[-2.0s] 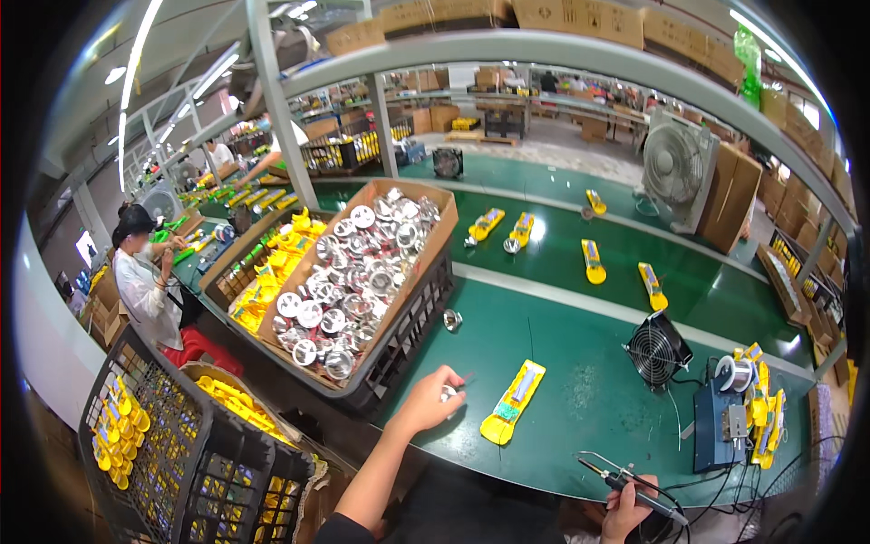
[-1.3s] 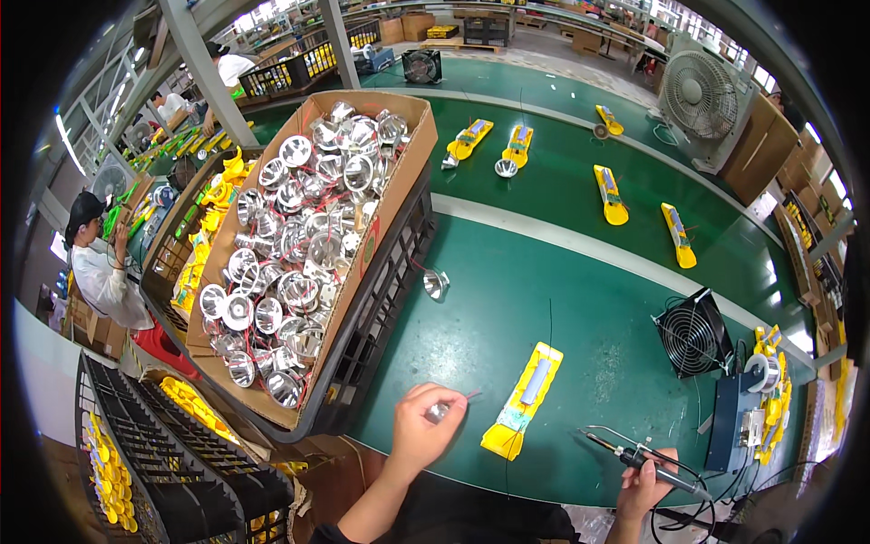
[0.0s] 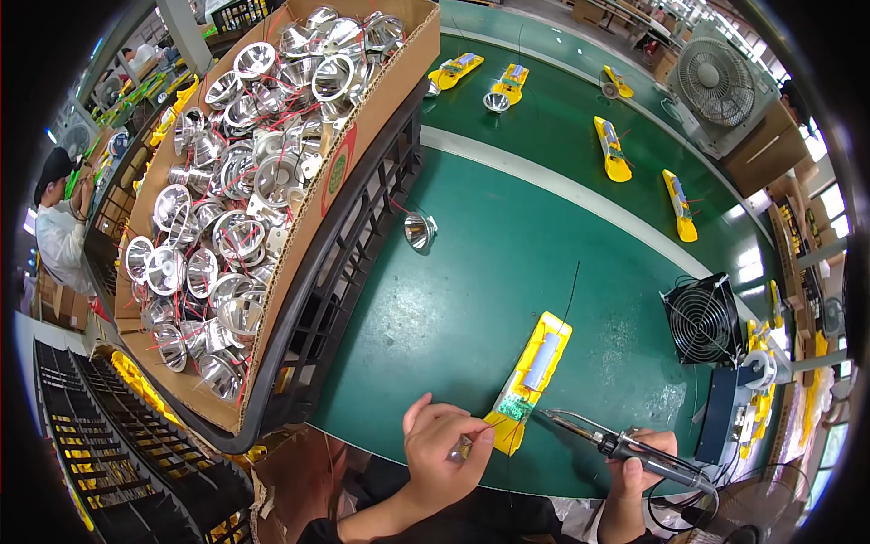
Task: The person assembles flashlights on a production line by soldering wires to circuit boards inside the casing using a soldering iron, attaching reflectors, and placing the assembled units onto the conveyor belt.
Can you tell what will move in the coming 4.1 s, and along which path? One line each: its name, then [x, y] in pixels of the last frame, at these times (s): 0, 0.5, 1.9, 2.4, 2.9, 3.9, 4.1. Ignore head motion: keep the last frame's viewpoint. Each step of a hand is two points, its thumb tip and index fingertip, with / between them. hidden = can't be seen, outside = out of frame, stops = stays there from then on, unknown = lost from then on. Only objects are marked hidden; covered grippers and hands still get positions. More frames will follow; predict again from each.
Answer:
soldering iron: [629, 450] [616, 458] [608, 454] stops
right hand: [635, 457]/[626, 447] [601, 467]/[620, 443] [600, 465]/[617, 444] [602, 467]/[614, 445] [600, 469]/[613, 447] [592, 468]/[608, 446] [590, 469]/[606, 447]

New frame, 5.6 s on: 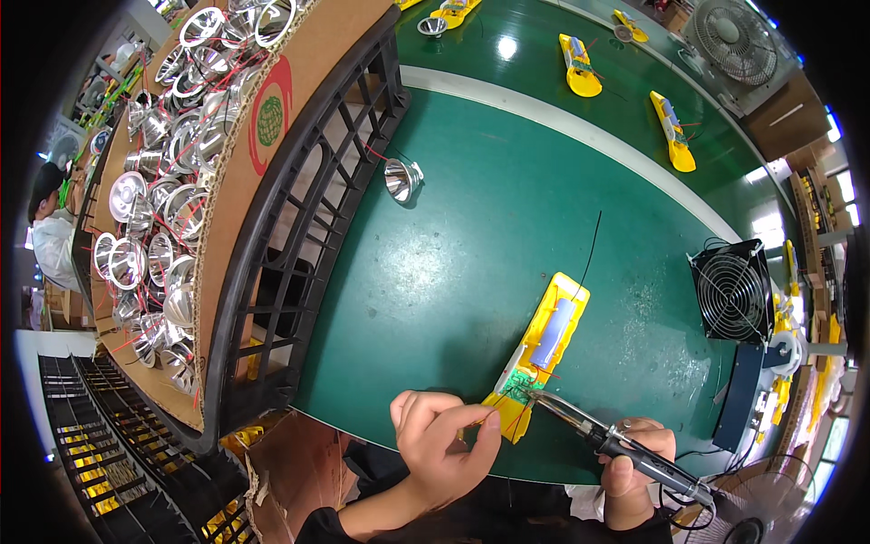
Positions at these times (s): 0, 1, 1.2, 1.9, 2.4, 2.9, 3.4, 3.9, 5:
soldering iron: [624, 446] [628, 440] [627, 438] [629, 439] [630, 438] [633, 437] [640, 437] [668, 448] [644, 406]
yellow flashlight casing: [540, 355] [540, 355] [540, 355] [540, 355] [540, 355] [540, 355] [540, 355] [542, 328] [562, 49]
silver reflector with wires: hidden [452, 423] [451, 423] [453, 423] [454, 423] [464, 419] [474, 415] [484, 411] [551, 69]
right hand: [608, 463]/[627, 436] [623, 450]/[621, 436] [622, 445]/[621, 432] [621, 449]/[632, 430] [621, 447]/[632, 428] [629, 447]/[635, 427] [642, 447]/[643, 429] [669, 458]/[668, 437] [658, 426]/[658, 417]

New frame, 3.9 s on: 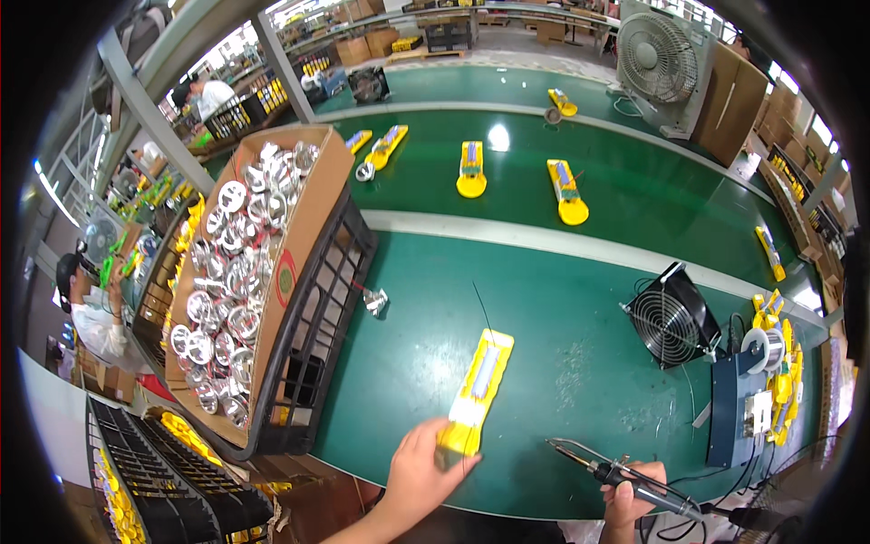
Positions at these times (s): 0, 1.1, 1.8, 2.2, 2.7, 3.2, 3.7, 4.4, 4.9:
soldering iron: [625, 477] [610, 446] [648, 468] [625, 430] [598, 444] [609, 477] [571, 478] stops
yellow flashlight casing: [477, 392] [485, 158] stops
silver reflector with wires: [447, 458] [471, 185] stops
silver reflector with wires: [375, 301] [375, 301] [375, 301] [391, 354] [413, 422] [432, 464] stops
left hand: [476, 455]/[446, 420] [441, 190]/[433, 195] [435, 394]/[418, 385] [418, 290]/[399, 284] [427, 409]/[425, 395] [453, 450]/[449, 444] [459, 472]/[454, 469] stops
right hand: [622, 485]/[629, 469] [626, 462]/[629, 454] [654, 476]/[654, 471] [657, 462]/[652, 463] [635, 466]/[631, 464] [604, 481]/[615, 466] [556, 489]/[580, 467] stops

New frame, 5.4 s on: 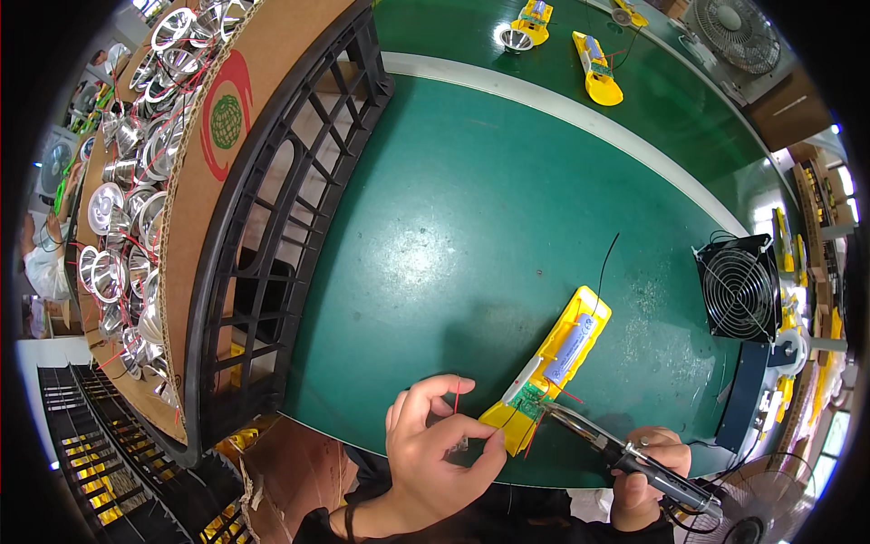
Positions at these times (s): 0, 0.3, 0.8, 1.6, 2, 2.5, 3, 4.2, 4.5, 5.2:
soldering iron: [633, 461] [643, 467] [646, 463] [629, 453] [629, 454] [630, 453] [650, 459] [646, 391] [641, 385] hidden
yellow flashlight casing: [595, 68] [595, 68] [595, 68] [595, 68] [595, 68] [595, 68] [595, 68] [595, 68] [538, 56] [548, 348]
silver reflector with wires: [457, 445] [455, 443] [450, 453] hidden hidden hidden hidden [610, 72] stops
left hand: [487, 436]/[486, 435] [484, 430]/[482, 429] [472, 425]/[468, 424] [495, 432]/[496, 431] [494, 432]/[496, 432] [499, 433]/[496, 433] [493, 430]/[490, 426] [551, 64]/[531, 49] [531, 65]/[520, 77] outside
right hand: [621, 481]/[635, 450] [633, 491]/[654, 455] [645, 479]/[652, 456] [621, 468]/[633, 441] [614, 469]/[630, 445] [615, 472]/[629, 445] [658, 476]/[639, 463] [673, 430]/[664, 422] [669, 418]/[661, 410] [691, 413]/[685, 410]

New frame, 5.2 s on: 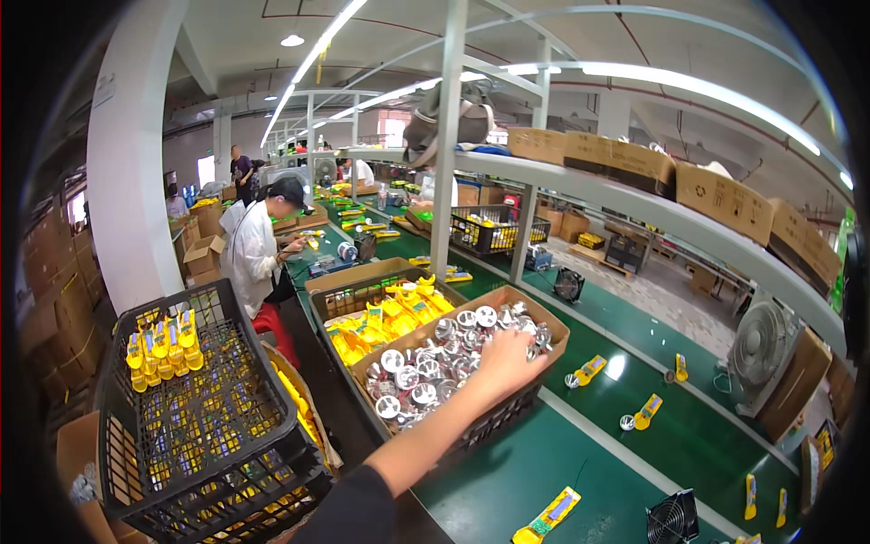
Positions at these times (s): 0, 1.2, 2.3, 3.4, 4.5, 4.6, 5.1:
soldering iron: hidden outside outside outside [599, 521] [598, 521] [586, 525]
bunch of silver reflectors: [533, 340] [526, 392] [514, 460] stops
left hand: [540, 357]/[529, 344] [530, 399]/[529, 386] [500, 483]/[499, 475] outside outside stops
right hand: outside outside outside outside [595, 517]/[602, 520] [593, 518]/[599, 521] [582, 523]/[587, 525]

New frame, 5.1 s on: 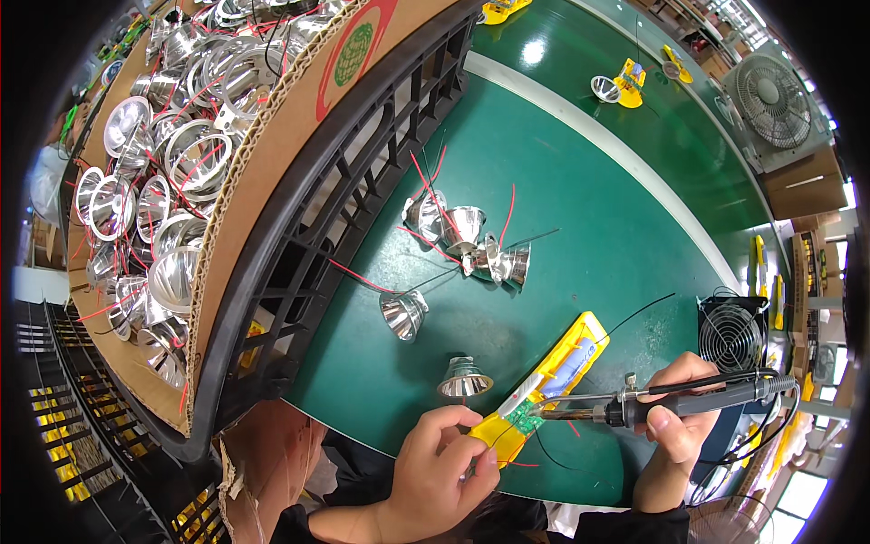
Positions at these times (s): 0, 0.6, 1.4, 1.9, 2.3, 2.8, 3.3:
soldering iron: [655, 407] [647, 404] [644, 405] [645, 408] [683, 420] [699, 440] [696, 450]
silver reflector with wires: hidden hidden [467, 469] [466, 468] [461, 468] [438, 447] [451, 449]
left hand: [491, 453]/[483, 448] [490, 451]/[480, 448] [490, 451]/[478, 451] [491, 450]/[478, 451] [484, 450]/[472, 452] [452, 429]/[448, 437] [471, 436]/[472, 423]
right hand: [650, 410]/[652, 397] [639, 409]/[642, 395] [636, 412]/[643, 397] [636, 414]/[645, 400] [683, 424]/[685, 408] [683, 435]/[687, 423] [686, 444]/[684, 439]

